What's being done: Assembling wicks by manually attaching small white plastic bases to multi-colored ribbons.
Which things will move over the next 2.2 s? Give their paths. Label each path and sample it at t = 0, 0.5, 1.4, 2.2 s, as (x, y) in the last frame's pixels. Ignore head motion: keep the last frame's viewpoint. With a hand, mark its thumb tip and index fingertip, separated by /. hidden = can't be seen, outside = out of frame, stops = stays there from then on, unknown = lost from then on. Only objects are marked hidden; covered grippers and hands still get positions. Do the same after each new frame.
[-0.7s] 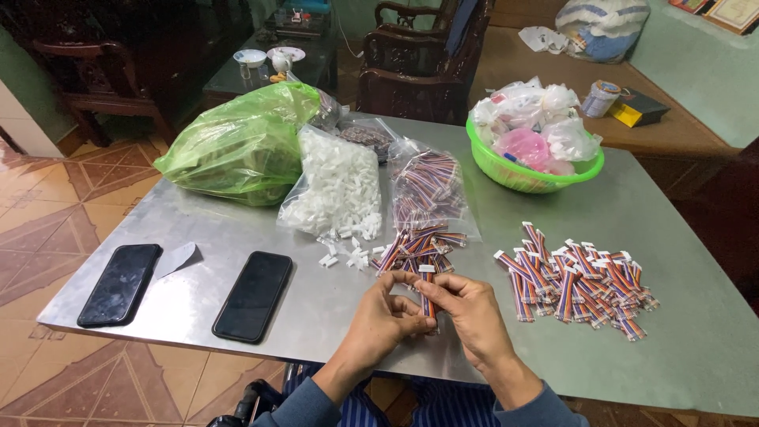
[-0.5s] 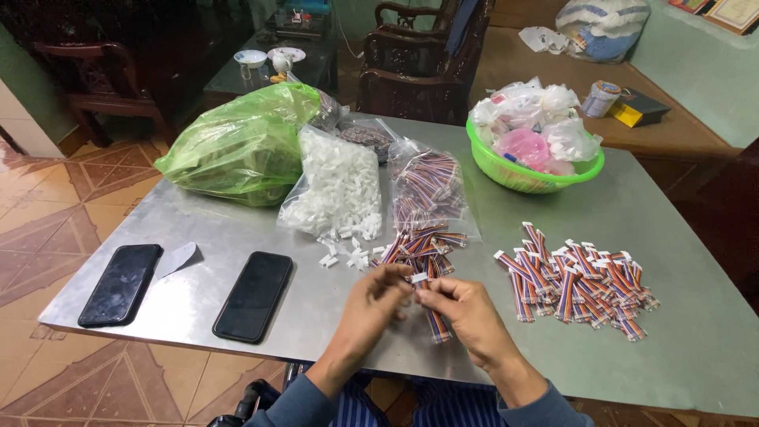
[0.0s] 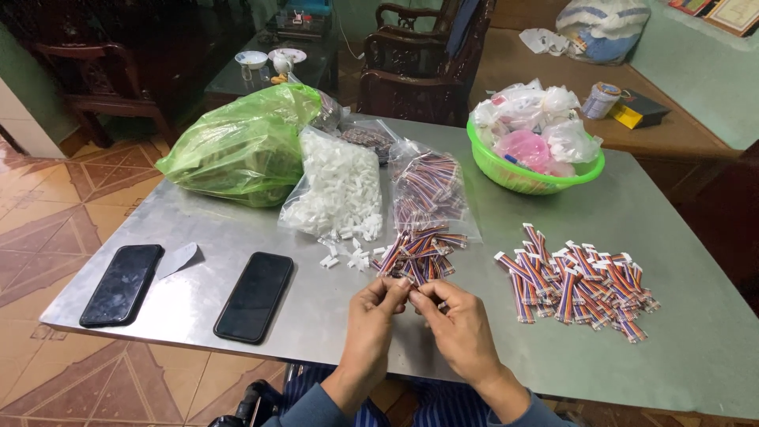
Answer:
multi-colored ribbon with white base: (414, 297) (442, 282) hidden (507, 292)
multi-colored ribbon: hidden hidden (454, 286) (433, 282)
left hand: (407, 281)/(410, 293) (407, 278)/(407, 268) (423, 311)/(421, 303) (421, 300)/(424, 286)
right hand: (412, 294)/(410, 309) (447, 268)/(441, 270) (450, 295)/(450, 289) (422, 283)/(427, 301)

